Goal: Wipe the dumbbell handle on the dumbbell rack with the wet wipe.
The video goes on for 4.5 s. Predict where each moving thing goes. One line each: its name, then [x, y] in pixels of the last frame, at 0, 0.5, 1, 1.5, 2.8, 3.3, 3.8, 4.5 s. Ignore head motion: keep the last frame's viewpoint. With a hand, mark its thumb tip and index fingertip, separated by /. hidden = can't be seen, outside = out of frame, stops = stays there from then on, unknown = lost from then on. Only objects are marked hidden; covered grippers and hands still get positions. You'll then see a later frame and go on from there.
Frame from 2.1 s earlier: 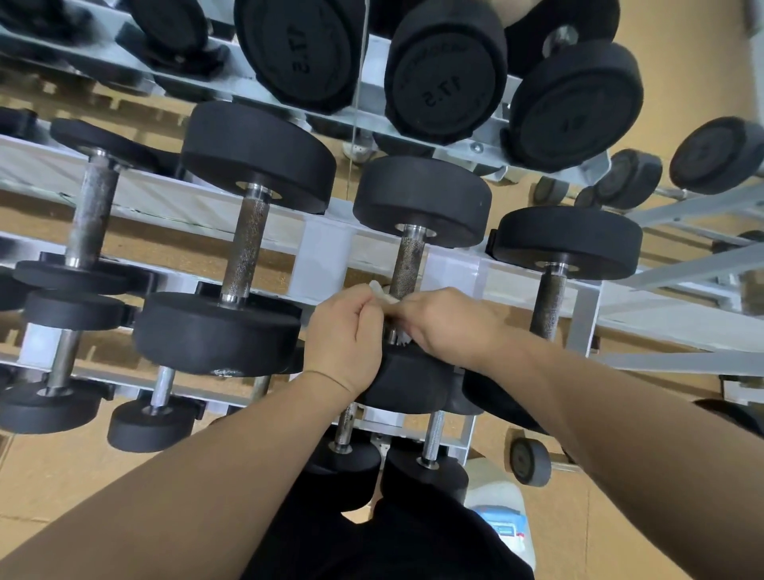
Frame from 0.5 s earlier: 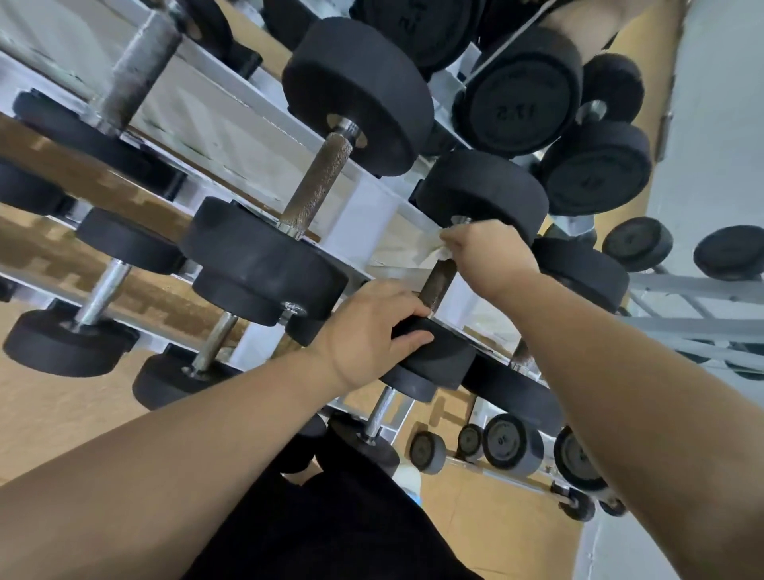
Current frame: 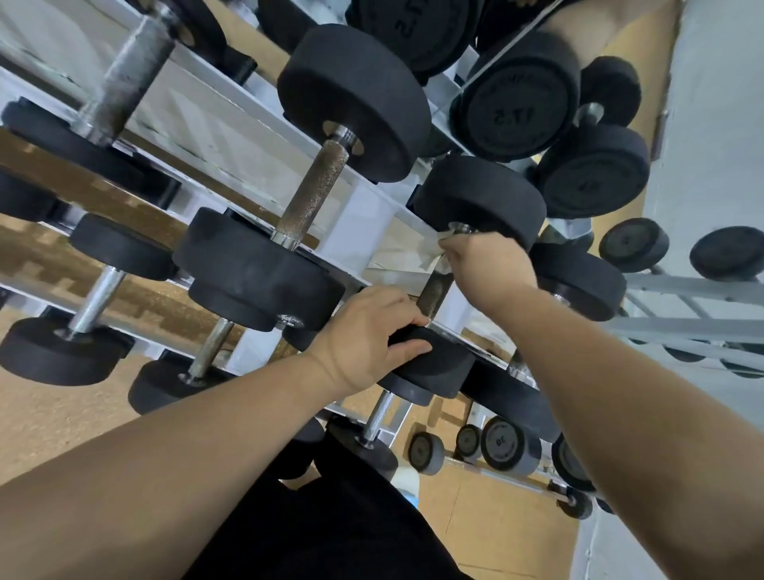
white wet wipe: [442, 257] [434, 286] [436, 283] [452, 275] [444, 282] [447, 265] [453, 268] [444, 288]
left hand: [427, 338]/[416, 320] [425, 342]/[417, 323] [435, 285]/[419, 321] [454, 272]/[432, 315] [447, 279]/[418, 310] [438, 281]/[415, 307] [435, 284]/[416, 309] [431, 285]/[415, 308]
right hand: [463, 258]/[450, 258] [443, 280]/[431, 268] [443, 292]/[435, 288] [468, 257]/[470, 262] [455, 271]/[456, 265] [456, 258]/[455, 263] [463, 258]/[471, 264] [454, 285]/[460, 278]

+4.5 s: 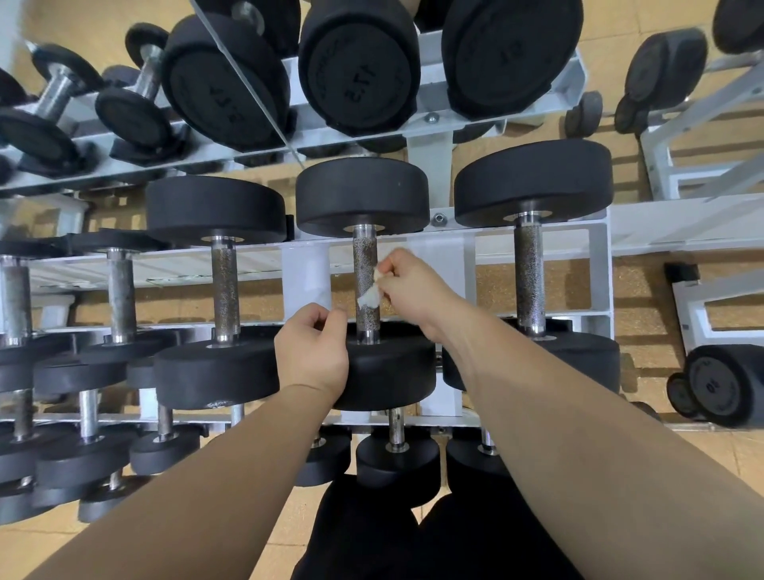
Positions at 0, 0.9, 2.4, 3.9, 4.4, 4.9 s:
white wet wipe: [371, 293] [357, 273] [294, 323] [188, 296] [210, 287] [212, 276]
left hand: [335, 306]/[333, 335] [337, 306]/[334, 337] [279, 330]/[288, 324] [179, 314]/[167, 326] [175, 319]/[165, 308] [180, 323]/[177, 327]
right hand: [388, 281]/[378, 276] [356, 271]/[350, 247] [289, 328]/[278, 313] [208, 271]/[204, 279] [253, 259]/[269, 246] [205, 273]/[212, 263]

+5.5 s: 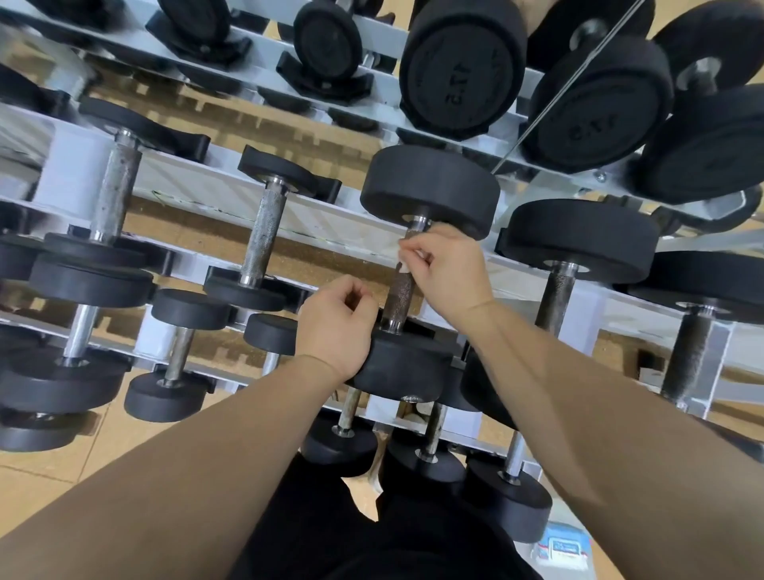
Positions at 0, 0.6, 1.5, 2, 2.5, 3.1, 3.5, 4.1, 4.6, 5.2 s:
white wet wipe: [406, 261] [387, 296] [386, 282] [390, 261] [380, 299] [384, 247] [383, 279] [384, 247] [389, 245] [390, 264]
left hand: [365, 295]/[370, 305] [365, 294]/[372, 302] [365, 294]/[370, 302] [359, 295]/[363, 305] [359, 309]/[354, 324] [360, 311]/[344, 333] [360, 310]/[344, 335] [360, 310]/[346, 334] stops
right hand: [405, 249]/[401, 245] [393, 290]/[388, 286] [396, 274]/[390, 269] [398, 258]/[396, 246] [391, 289]/[386, 290] [389, 248]/[393, 250] [403, 275]/[393, 279] [411, 256]/[402, 259] [414, 254]/[412, 262] [412, 264]/[400, 261]

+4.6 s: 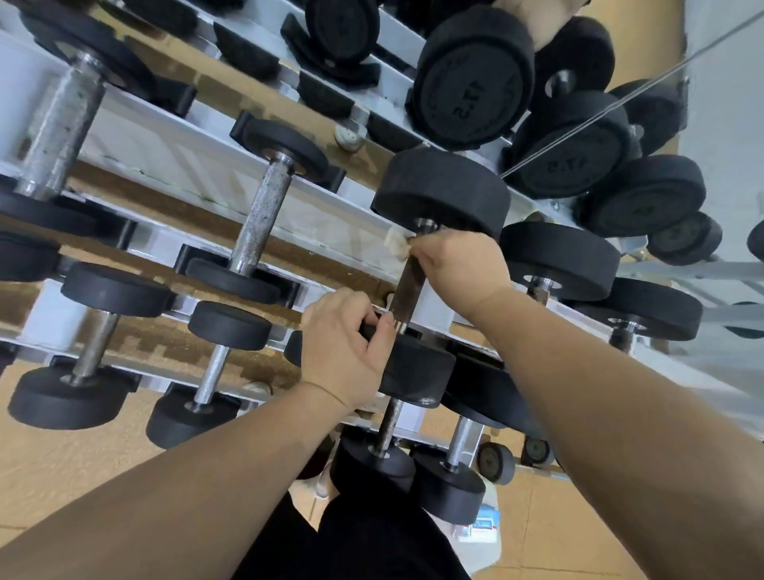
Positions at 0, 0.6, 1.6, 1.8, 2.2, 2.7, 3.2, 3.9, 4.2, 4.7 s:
white wet wipe: [400, 245] [400, 264] [428, 257] [412, 292] [407, 301] [408, 296] [421, 270] [401, 313] [424, 259] [412, 267]
left hand: [385, 311]/[366, 331] [383, 309]/[367, 330] [401, 294]/[401, 310] [396, 297]/[399, 315] [399, 297]/[401, 318] [398, 292]/[399, 319] [396, 292]/[396, 315] stops
right hand: [425, 256]/[422, 264] [423, 267]/[410, 262] [430, 252]/[435, 260] [413, 286]/[416, 293] [410, 296]/[410, 301] [409, 290]/[412, 299] [425, 260]/[430, 281] [398, 314]/[414, 318] [426, 258]/[428, 273] [414, 268]/[422, 281]

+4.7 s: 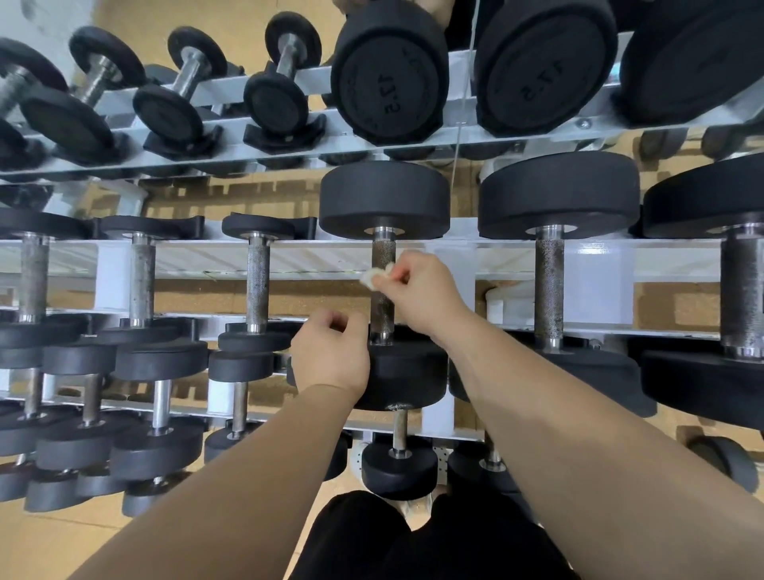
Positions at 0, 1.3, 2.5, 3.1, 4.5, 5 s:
white wet wipe: [374, 279] [367, 261] [358, 305] [236, 318] [235, 301] [232, 298]
left hand: [351, 314]/[357, 328] [353, 308]/[356, 331] [316, 311]/[339, 328] [221, 360]/[227, 333] [236, 352]/[214, 342] [236, 351]/[214, 340]
right hand: [376, 278]/[391, 287] [370, 252]/[376, 259] [355, 302]/[370, 303] [236, 310]/[239, 306] [230, 307]/[239, 308] [231, 298]/[242, 305]

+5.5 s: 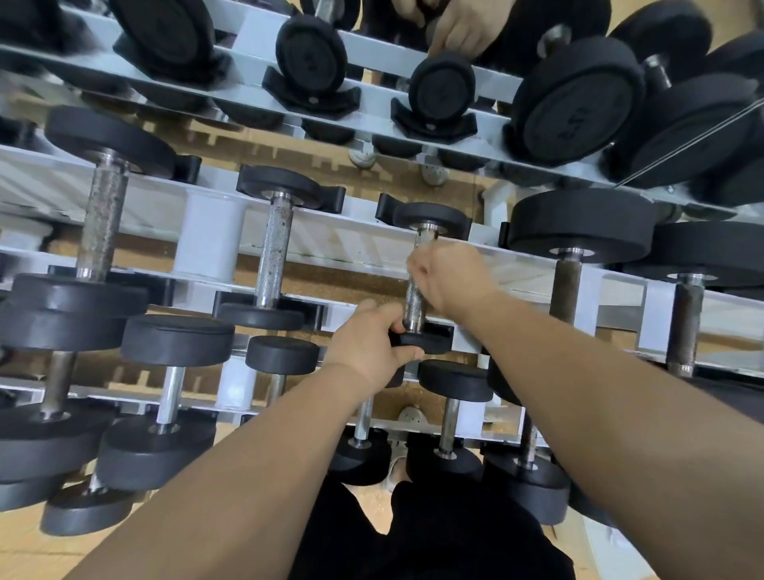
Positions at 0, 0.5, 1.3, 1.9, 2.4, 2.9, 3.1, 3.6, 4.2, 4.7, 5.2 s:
white wet wipe: hidden hidden [404, 286] [412, 245] hidden hidden hidden [421, 271] [418, 282] [428, 260] [422, 252]
left hand: [420, 348]/[398, 336] [421, 349]/[400, 335] [420, 351]/[398, 338] [421, 348]/[397, 334] [417, 347]/[396, 338] [416, 348]/[395, 333] [417, 348]/[394, 334] [419, 350]/[396, 338] [422, 315]/[395, 333] [420, 348]/[409, 336] [392, 350]/[384, 339]
right hand: [420, 265]/[420, 274] [423, 258]/[423, 269] [417, 287]/[415, 296] [412, 244]/[417, 253] [407, 257]/[415, 268] [414, 268]/[417, 280] [409, 270]/[410, 277] [423, 267]/[427, 273] [425, 278]/[424, 283] [438, 254]/[434, 263] [434, 242]/[429, 248]

